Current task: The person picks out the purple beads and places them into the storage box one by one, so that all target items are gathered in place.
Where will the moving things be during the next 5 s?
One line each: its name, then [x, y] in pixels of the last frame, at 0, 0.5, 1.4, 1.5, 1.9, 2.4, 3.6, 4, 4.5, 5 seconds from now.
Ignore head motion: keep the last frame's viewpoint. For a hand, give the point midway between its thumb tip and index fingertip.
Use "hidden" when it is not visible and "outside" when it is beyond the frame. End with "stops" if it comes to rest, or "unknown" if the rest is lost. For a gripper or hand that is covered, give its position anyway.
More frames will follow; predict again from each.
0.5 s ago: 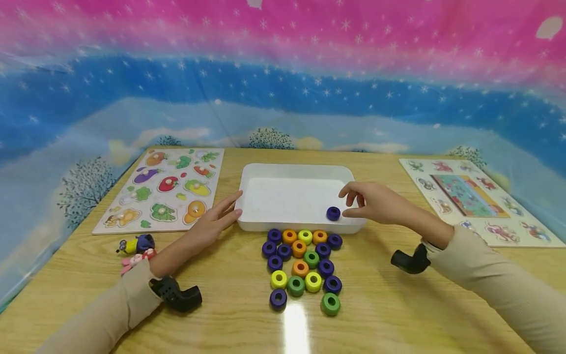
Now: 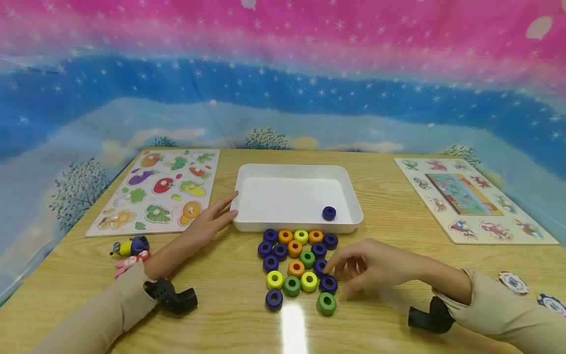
purple bead: [328, 284] [331, 285] [311, 213] stops
purple bead: [320, 267] [320, 267] [320, 267] [320, 267] [320, 267] [321, 269] [324, 197] stops
right hand: [337, 278] [333, 282] [311, 213] [312, 213] [323, 226] [325, 270] [325, 196] [330, 192] [340, 240] [330, 248]

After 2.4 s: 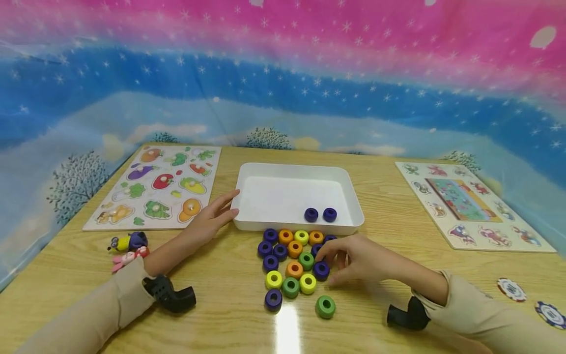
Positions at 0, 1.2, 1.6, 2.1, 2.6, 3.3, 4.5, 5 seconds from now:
purple bead: [321, 270] [325, 198] stops
purple bead: [330, 239] [330, 239] [330, 239] [330, 239] [332, 250] [316, 195] [308, 199] [308, 199]
right hand: [325, 272] [326, 197] [331, 193] [341, 242] [331, 249] [316, 196] [328, 251] [315, 252]

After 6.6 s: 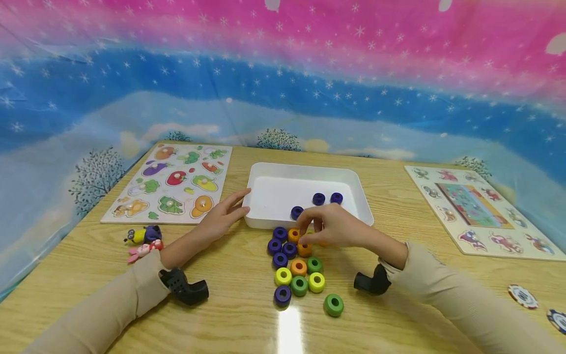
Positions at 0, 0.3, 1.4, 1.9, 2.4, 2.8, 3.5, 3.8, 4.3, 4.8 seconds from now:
purple bead: [289, 250] [289, 251] [304, 199] stops
purple bead: [279, 261] [279, 261] [279, 261] [279, 261] [279, 261] [276, 262] [279, 207] [280, 212] stops
right hand: [300, 235] [293, 249] [307, 200] [308, 201] [289, 257] [277, 261] [280, 208] [281, 211] [290, 231] [295, 311]

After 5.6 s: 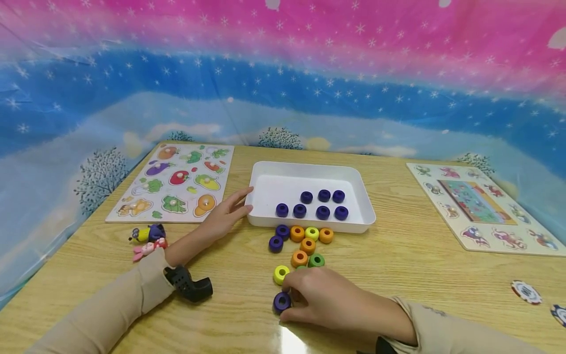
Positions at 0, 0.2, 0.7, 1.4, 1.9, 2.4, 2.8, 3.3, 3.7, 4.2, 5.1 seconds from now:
purple bead: [282, 303] [286, 309] [300, 197] [290, 198] stops
purple bead: [276, 244] [276, 244] [276, 244] [276, 244] [276, 244] [276, 244] [275, 245] [284, 226] [324, 193] [345, 198] [344, 206]
right hand: [285, 306] [288, 307] [302, 202] [293, 196] [288, 226] [279, 243] [277, 245] [286, 226] [324, 193] [344, 199] [333, 196]

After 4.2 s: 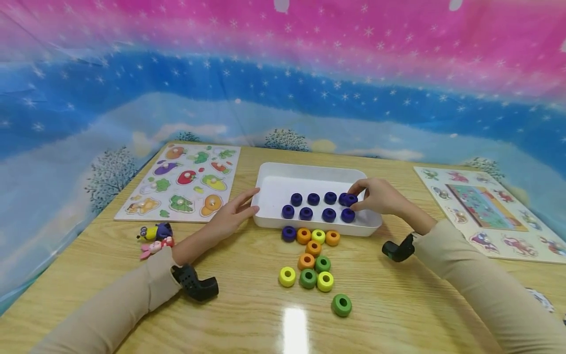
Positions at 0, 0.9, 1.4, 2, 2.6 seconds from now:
purple bead: [289, 233] [289, 233] [289, 233] [280, 244] [294, 217]
right hand: [350, 202] [340, 198] [299, 235] [285, 243] [296, 220]

